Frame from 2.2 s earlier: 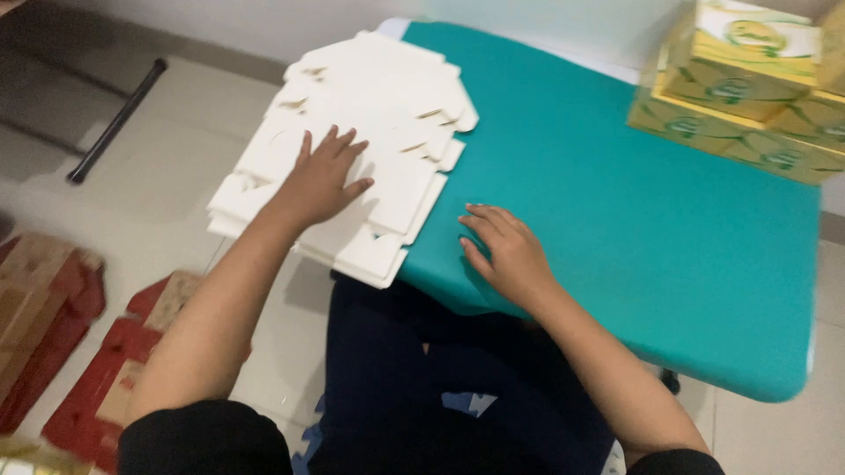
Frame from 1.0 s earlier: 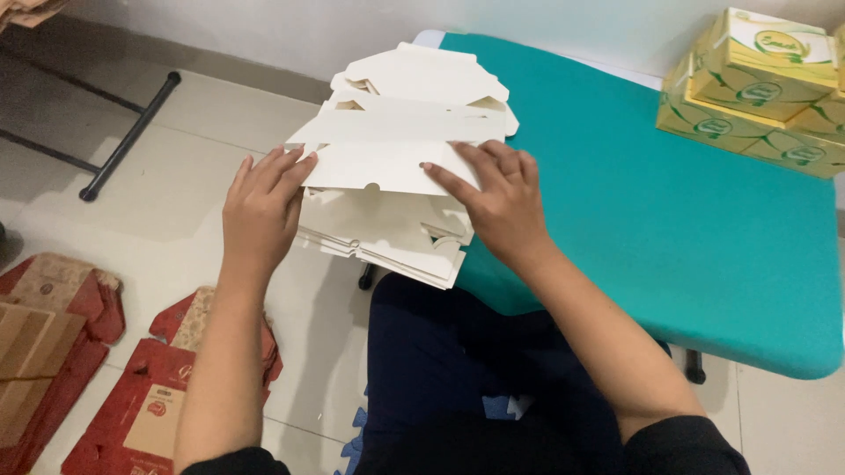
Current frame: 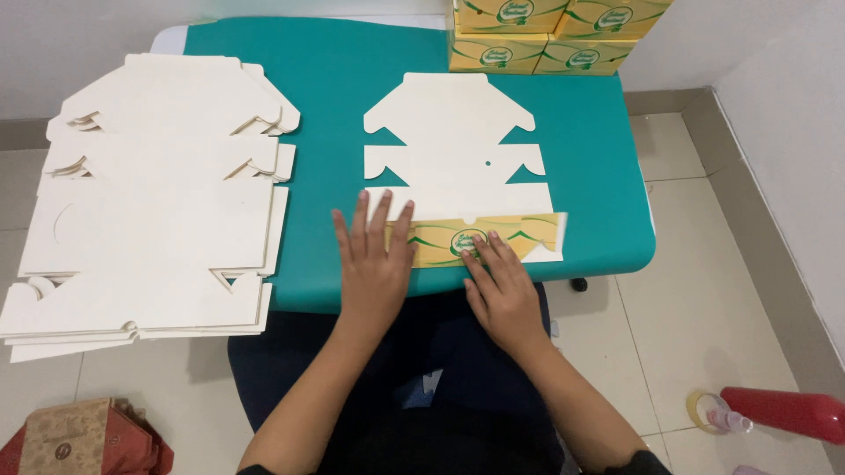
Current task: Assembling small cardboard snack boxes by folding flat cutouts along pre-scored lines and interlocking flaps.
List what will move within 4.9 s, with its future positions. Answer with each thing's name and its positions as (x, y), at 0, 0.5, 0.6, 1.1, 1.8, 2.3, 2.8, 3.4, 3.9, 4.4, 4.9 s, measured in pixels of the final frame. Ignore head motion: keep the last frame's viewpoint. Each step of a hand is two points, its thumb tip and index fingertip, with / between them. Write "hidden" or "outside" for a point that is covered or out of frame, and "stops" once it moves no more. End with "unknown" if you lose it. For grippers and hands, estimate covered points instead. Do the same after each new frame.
yellow and white cardboard snack box blank: (456, 178) (453, 180) (450, 180) (453, 178) (456, 192) (452, 201) (455, 189) stops
left hand: (416, 237)/(413, 200) (466, 319)/(446, 257) (469, 319)/(446, 256) (444, 315)/(419, 256) (434, 292)/(429, 255) (493, 348)/(499, 305) (486, 302)/(465, 240) (479, 296)/(462, 240) (448, 299)/(414, 245) (443, 305)/(413, 248) (417, 251)/(358, 210)
right hand: (466, 275)/(459, 248) (504, 263)/(497, 242) (522, 261)/(517, 240) (457, 275)/(451, 248) (477, 289)/(462, 268) (503, 241)/(495, 218) (468, 181)/(461, 170) (472, 259)/(468, 242) (518, 249)/(512, 237) (449, 258)/(441, 244) (525, 248)/(553, 209)

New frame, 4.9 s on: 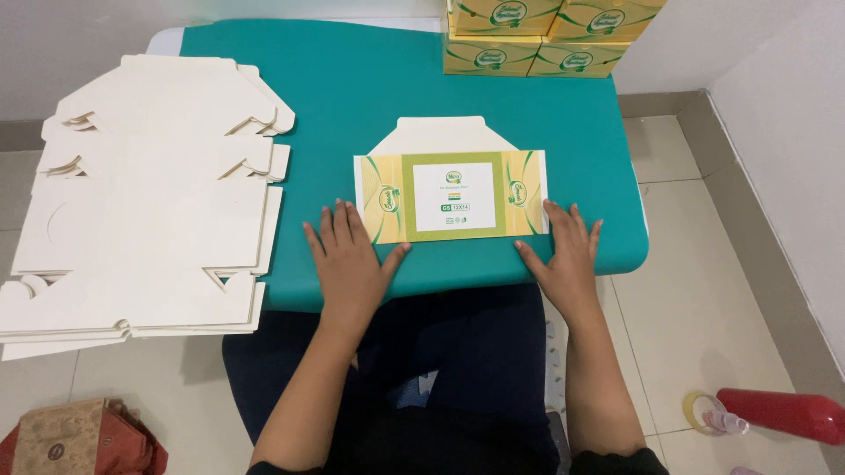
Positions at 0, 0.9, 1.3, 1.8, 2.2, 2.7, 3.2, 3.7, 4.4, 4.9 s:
yellow and white cardboard snack box blank: (450, 186) (447, 191) (443, 194) (439, 194) (441, 195) (446, 185) (512, 142) (451, 190) stops
left hand: (409, 246)/(351, 205) (406, 222)/(365, 171) (441, 311)/(421, 252) (435, 308)/(417, 249) (411, 305)/(388, 248) (409, 310)/(386, 249) (392, 267)/(366, 214) (358, 254)/(360, 243) (361, 270)/(359, 242) (365, 274)/(359, 247)
right hand: (517, 244)/(544, 205) (462, 272)/(461, 245) (423, 267)/(420, 250) (466, 269)/(463, 255) (462, 267)/(455, 257) (520, 176)/(522, 174) (525, 212)/(510, 204) (410, 296)/(404, 257) (365, 266)/(361, 235) (373, 271)/(372, 242)

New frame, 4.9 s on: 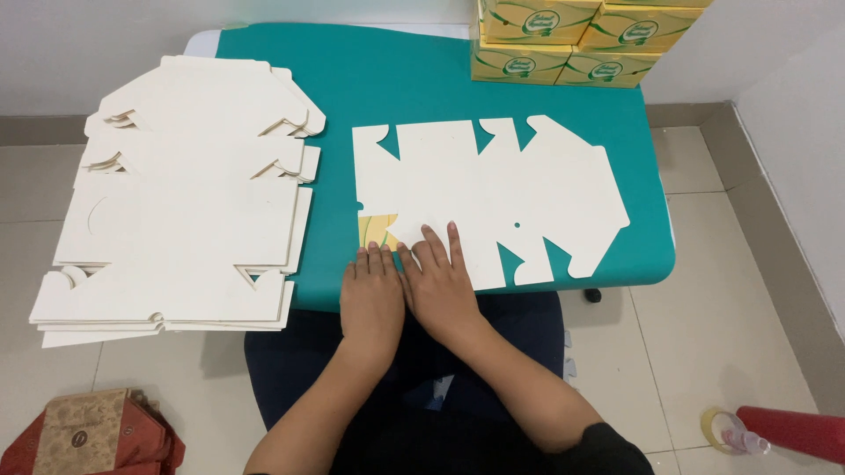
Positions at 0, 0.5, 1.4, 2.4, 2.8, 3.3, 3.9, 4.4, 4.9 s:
left hand: (390, 276)/(385, 249) (412, 269)/(390, 247) (421, 269)/(401, 235) (403, 281)/(408, 241) (403, 277)/(407, 243) (412, 272)/(406, 243) (497, 300)/(482, 244) (496, 288)/(484, 245) (505, 294)/(487, 247)
right hand: (400, 273)/(400, 245) (447, 304)/(444, 259) (480, 236)/(513, 190) (484, 253)/(477, 242) (420, 256)/(416, 242) (524, 289)/(521, 250) (533, 241)/(543, 229) (498, 261)/(494, 244) (512, 273)/(514, 250)

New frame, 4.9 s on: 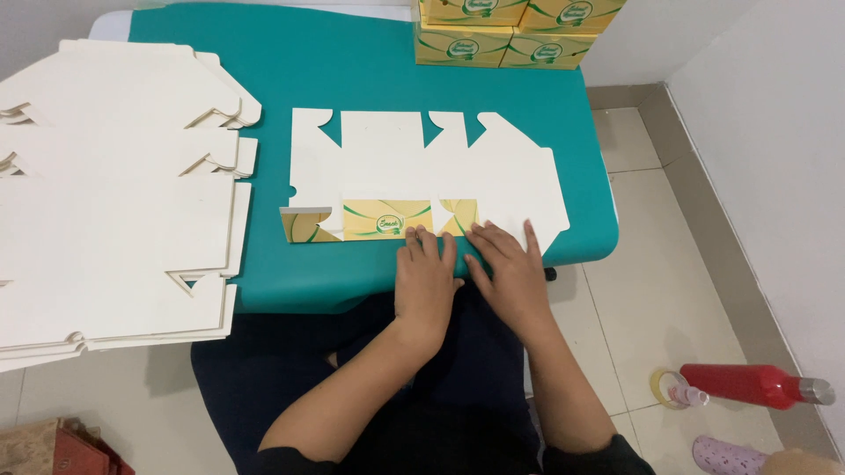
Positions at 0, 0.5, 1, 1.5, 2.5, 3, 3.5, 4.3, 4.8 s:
yellow and white cardboard snack box blank: (425, 178) (424, 177) (420, 176) (421, 179) (413, 184) (408, 183) (418, 200) (450, 199) (436, 209)
left hand: (462, 280)/(442, 234) (492, 287)/(471, 238) (502, 282)/(478, 231) (500, 287)/(479, 233) (536, 272)/(542, 231) (536, 274)/(543, 229) (542, 296)/(542, 290) (269, 169)/(279, 147) (322, 240)/(302, 214)
right hand: (467, 259)/(468, 236) (524, 220)/(545, 200) (525, 227)/(523, 225) (545, 230)/(543, 228) (562, 218)/(563, 201) (537, 159)/(535, 145) (600, 195)/(589, 167) (423, 273)/(416, 236) (378, 270)/(372, 251)

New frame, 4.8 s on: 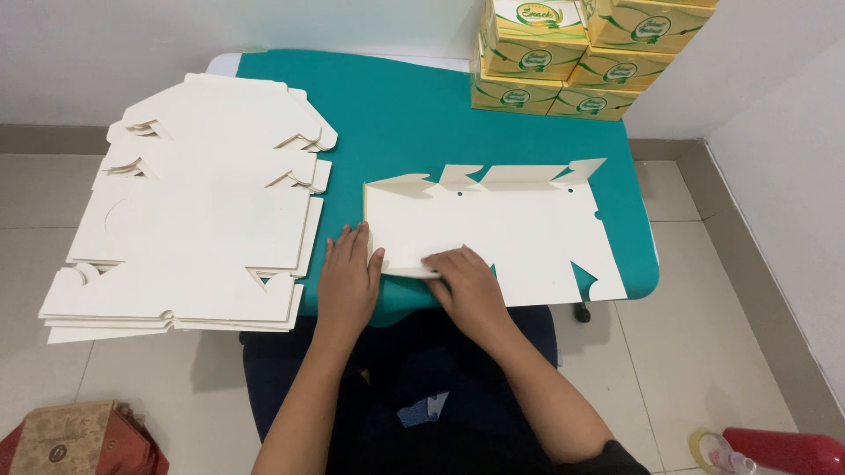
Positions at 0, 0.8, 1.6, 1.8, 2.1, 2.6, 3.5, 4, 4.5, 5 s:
yellow and white cardboard snack box blank: (486, 230) (485, 234) (496, 240) (491, 229) (489, 230) (485, 235) (489, 205) (487, 197) (473, 192) (468, 185)
left hand: (383, 248)/(366, 225) (395, 286)/(382, 260) (385, 283)/(392, 265) (384, 272)/(391, 259) (375, 273)/(385, 258) (380, 282)/(382, 261) (464, 296)/(438, 240) (465, 279)/(445, 229) (470, 286)/(437, 235) (478, 288)/(449, 228)
right hand: (428, 280)/(424, 263) (400, 284)/(391, 254) (405, 285)/(395, 265) (404, 280)/(393, 258) (403, 282)/(390, 257) (396, 291)/(389, 262) (478, 236)/(473, 239) (460, 226)/(459, 218) (466, 247)/(459, 230) (460, 259)/(464, 226)

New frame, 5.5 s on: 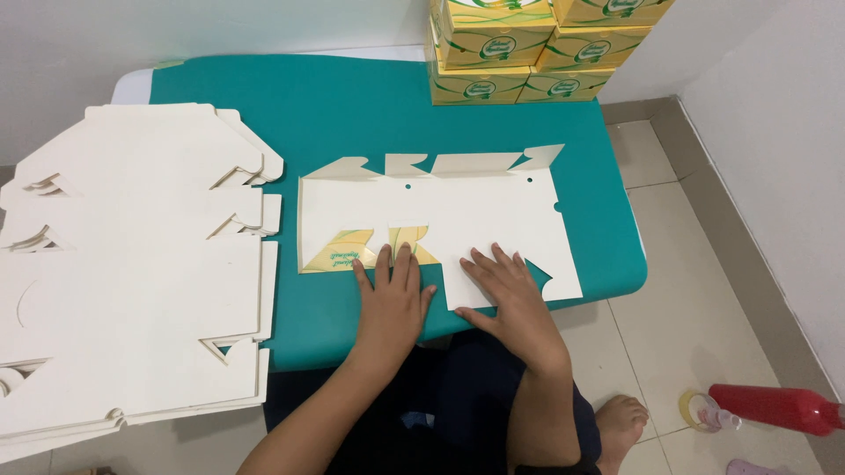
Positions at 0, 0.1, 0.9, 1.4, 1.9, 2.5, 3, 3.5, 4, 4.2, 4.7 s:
yellow and white cardboard snack box blank: (433, 216) (427, 212) (435, 215) (426, 213) (423, 214) (423, 212) (423, 210) (428, 209) (417, 209) stops
left hand: (436, 287)/(411, 257) (440, 287)/(417, 253) (432, 287)/(417, 262) (449, 294)/(434, 254) (451, 308)/(433, 257) (455, 320)/(433, 256) (456, 335)/(435, 256) (444, 309)/(421, 245) (475, 245)/(490, 207) stops
right hand: (457, 313)/(460, 262) (460, 302)/(463, 261) (450, 300)/(452, 265) (470, 252)/(472, 239) (481, 275)/(482, 259) (503, 305)/(526, 259) (549, 258)/(574, 235) (556, 253)/(570, 233) (518, 248)/(524, 232) (521, 241)/(524, 227) (508, 237)/(495, 232)

